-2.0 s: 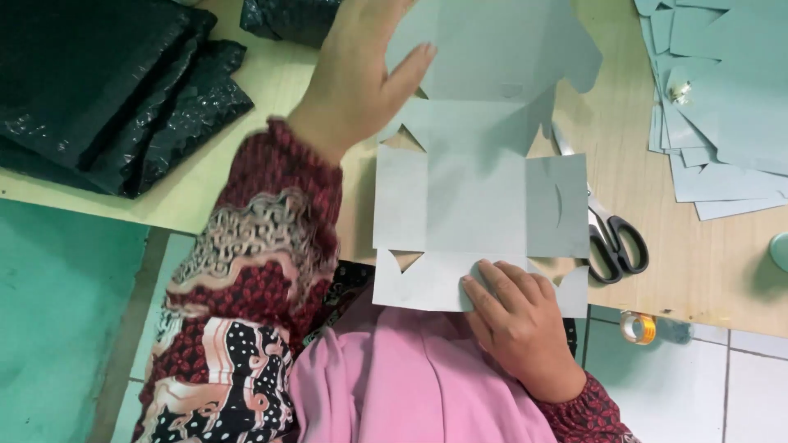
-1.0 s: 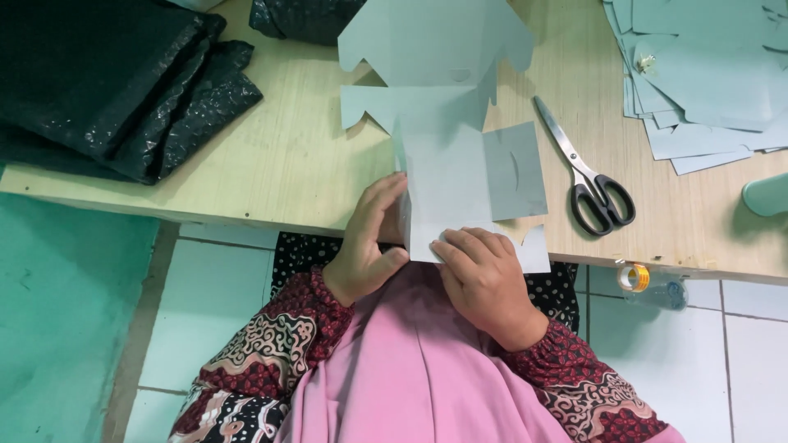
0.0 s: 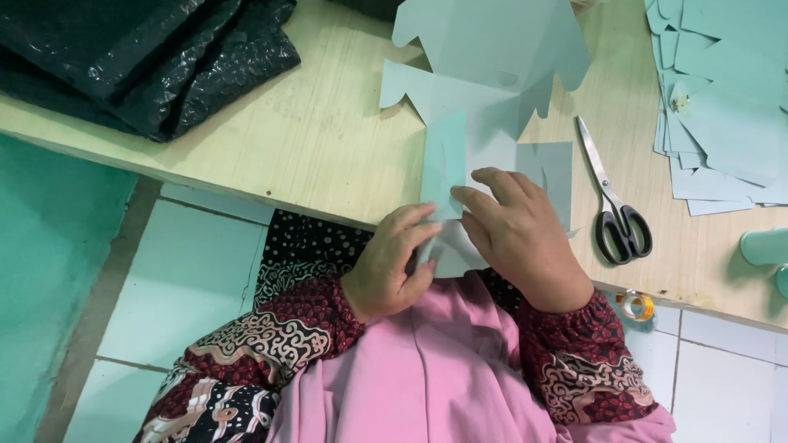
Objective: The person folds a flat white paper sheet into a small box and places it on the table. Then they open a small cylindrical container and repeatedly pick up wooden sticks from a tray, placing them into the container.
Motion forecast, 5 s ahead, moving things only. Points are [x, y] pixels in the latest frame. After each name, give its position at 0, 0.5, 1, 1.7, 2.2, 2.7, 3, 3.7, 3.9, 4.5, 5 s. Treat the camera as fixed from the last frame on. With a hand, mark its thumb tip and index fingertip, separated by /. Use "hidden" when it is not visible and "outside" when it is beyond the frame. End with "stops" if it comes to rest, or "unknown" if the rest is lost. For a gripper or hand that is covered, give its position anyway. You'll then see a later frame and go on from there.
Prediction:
white folding paper box: [478, 166] [475, 164] [490, 156] [491, 170] [504, 180] [509, 198] [518, 205] [519, 204] [518, 203] [506, 202] [502, 201]
left hand: [432, 256]/[442, 223] [451, 281]/[449, 208] [484, 238]/[492, 124] [475, 173]/[484, 127] [464, 201]/[470, 193] [482, 212]/[488, 206] [475, 216]/[480, 211] [480, 233]/[480, 225] [479, 232]/[479, 225] [427, 209]/[438, 189] [388, 214]/[401, 217]
right hand: [470, 208]/[458, 191] [473, 228]/[466, 205] [480, 217]/[465, 208] [470, 237]/[481, 228] [509, 245]/[519, 249] [524, 273]/[530, 275] [552, 281]/[555, 280] [521, 271]/[531, 284] [524, 266]/[532, 272] [519, 268]/[522, 260] [519, 261]/[518, 260]

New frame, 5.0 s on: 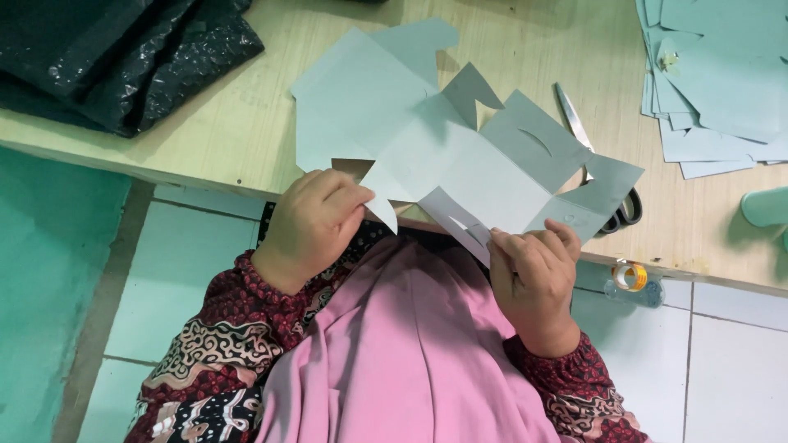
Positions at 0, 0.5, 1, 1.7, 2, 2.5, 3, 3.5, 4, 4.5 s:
white folding paper box: [474, 175] [494, 181] [500, 185] [507, 185] [515, 185] [496, 206] [447, 167] [445, 171] [434, 152] [443, 153]
left hand: [360, 195]/[373, 197] [444, 197]/[439, 205] [482, 217]/[478, 227] [486, 211]/[477, 224] [484, 232]/[500, 230] [461, 280]/[449, 207] [406, 231]/[420, 195] [409, 237]/[412, 234] [406, 200]/[396, 205] [400, 207]/[402, 208]
right hand: [497, 236]/[495, 235] [490, 235]/[494, 236] [492, 237]/[493, 239] [503, 250]/[499, 231] [501, 248]/[496, 237] [599, 261]/[616, 246] [475, 266]/[478, 263] [505, 175]/[503, 159] [469, 212]/[482, 163] [493, 191]/[492, 180]

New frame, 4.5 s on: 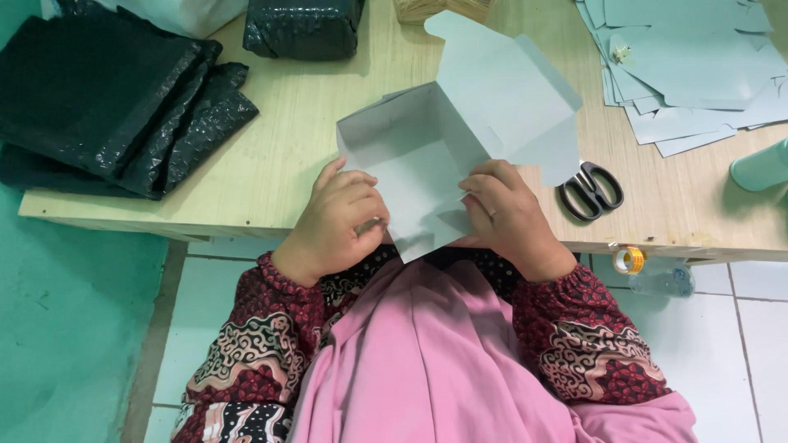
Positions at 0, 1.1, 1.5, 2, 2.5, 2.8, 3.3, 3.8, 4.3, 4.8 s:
white folding paper box: [412, 166] [416, 142] [413, 135] [421, 142] [417, 139] [417, 139] [419, 133] [420, 130] [426, 131] [430, 128]
left hand: [383, 221]/[384, 221] [380, 204]/[378, 214] [382, 170]/[375, 170] [337, 214]/[357, 178] [393, 188]/[380, 191] [395, 172]/[387, 174] [398, 177]/[417, 167] [413, 187]/[420, 185] [421, 180]/[434, 173] [418, 176]/[441, 164]
right hand: [466, 193]/[462, 182] [485, 183]/[480, 184] [490, 187]/[484, 188] [483, 174]/[481, 165] [481, 173]/[484, 167] [472, 176]/[477, 169] [470, 169]/[466, 161] [473, 166]/[469, 159] [477, 169]/[474, 170] [475, 159]/[471, 162]

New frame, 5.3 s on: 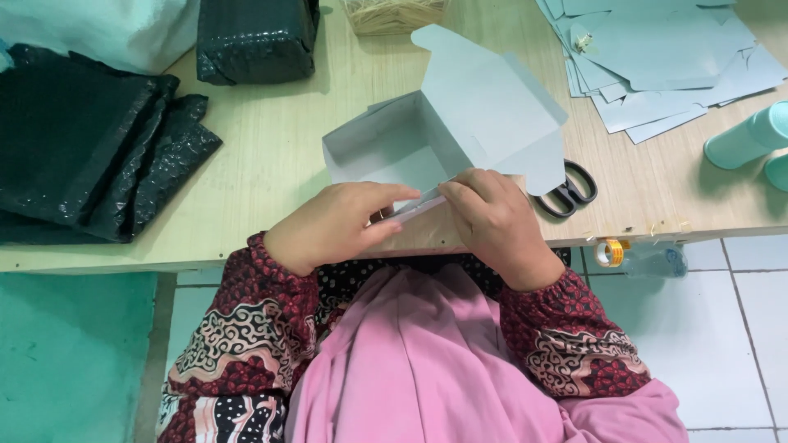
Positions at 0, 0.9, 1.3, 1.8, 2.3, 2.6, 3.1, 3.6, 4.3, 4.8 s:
white folding paper box: [394, 150] [408, 144] [412, 144] [415, 142] [410, 140] [410, 139] [405, 142] [414, 178] [387, 193] [275, 133]
left hand: [402, 222]/[420, 194] [416, 219]/[427, 219] [403, 224]/[406, 218] [399, 216]/[404, 216] [408, 211]/[406, 208] [416, 202]/[418, 199] [426, 197]/[444, 177] [356, 175]/[348, 139] [363, 255]/[344, 207] [266, 202]/[236, 164]
right hand: [449, 188]/[444, 192] [457, 199]/[449, 199] [459, 195]/[453, 195] [463, 196]/[456, 198] [460, 180]/[449, 184] [452, 178]/[441, 185] [431, 201]/[426, 185] [450, 238]/[469, 199] [429, 252]/[434, 203] [323, 193]/[317, 146]

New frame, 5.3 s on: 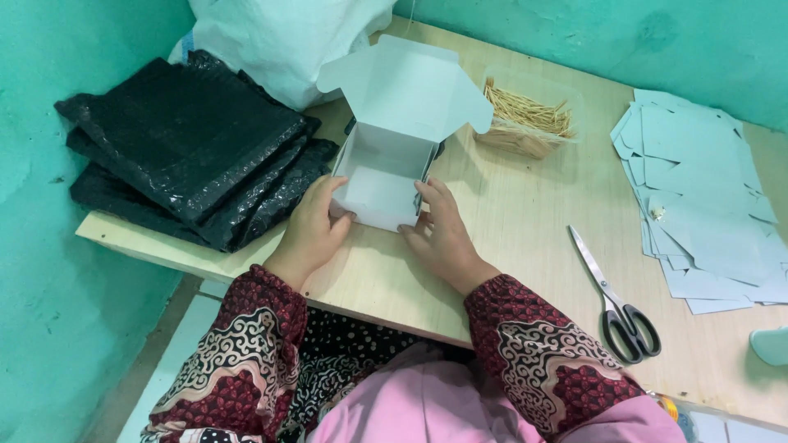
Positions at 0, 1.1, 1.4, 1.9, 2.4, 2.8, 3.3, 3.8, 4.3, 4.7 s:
black-handled scissors: [608, 294] [608, 294] [609, 306] [635, 250] [639, 239] stops
mint cylindrical container: [771, 347] [771, 347] [771, 347] [771, 347] [770, 363] [758, 361] [720, 356] [616, 325] [518, 269] [491, 246]
mint round container lid: outside outside outside outside outside [787, 364] [748, 358] [641, 325] [537, 263] [508, 240]
left hand: [350, 214]/[343, 175] [496, 376]/[516, 324] [589, 354]/[588, 303] [621, 288]/[637, 260] [767, 377]/outside [752, 378]/outside [729, 374]/[741, 334] [637, 345]/[637, 303] [534, 289]/[535, 246] [503, 257]/[499, 224]
right hand: [405, 231]/[419, 185] [567, 351]/[586, 335] [604, 355]/[623, 330] [623, 288]/[644, 268] outside outside [766, 384]/[778, 388] [656, 348]/[676, 349] [547, 284]/[571, 278] [493, 254]/[517, 215]

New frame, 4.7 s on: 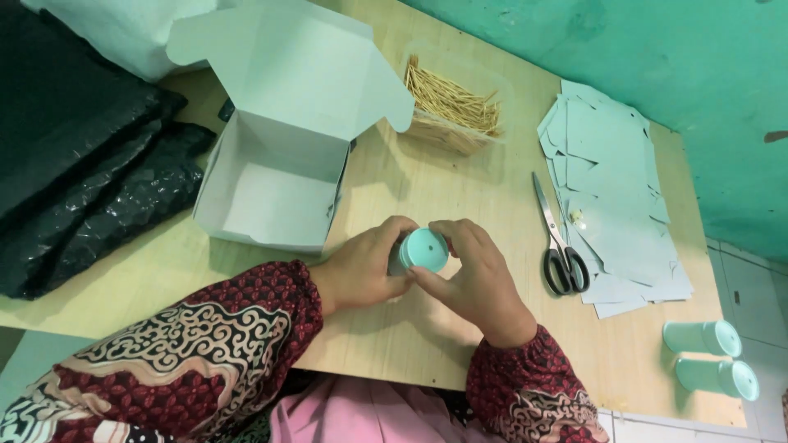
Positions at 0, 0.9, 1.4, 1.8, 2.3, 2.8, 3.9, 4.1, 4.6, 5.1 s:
mint cylindrical container: [409, 255] [410, 272] [417, 261] [421, 256] stops
mint round container lid: [426, 250] [477, 258] stops
clear plastic tray of wooden sticks: [452, 105] [452, 105] [450, 100] [458, 166] [455, 188] stops
pinch of thin wooden sticks: hidden hidden hidden hidden hidden hidden hidden hidden [482, 179] [479, 202]
left hand: [418, 276]/[415, 235] [417, 297]/[423, 251] [424, 286]/[426, 239] [436, 284]/[433, 234] [437, 260]/[428, 231] [437, 174]/[439, 179] [458, 183]/[456, 184] [457, 182]/[451, 183] [472, 179]/[474, 177] [465, 209]/[469, 203]
right hand: [407, 272]/[434, 227] [457, 226]/[464, 200] [462, 139]/[459, 124] [480, 207]/[469, 199] [488, 175]/[484, 166] [455, 178]/[455, 172] [475, 192]/[477, 189] [479, 190]/[479, 185] [496, 187]/[493, 173] [496, 198]/[496, 201]

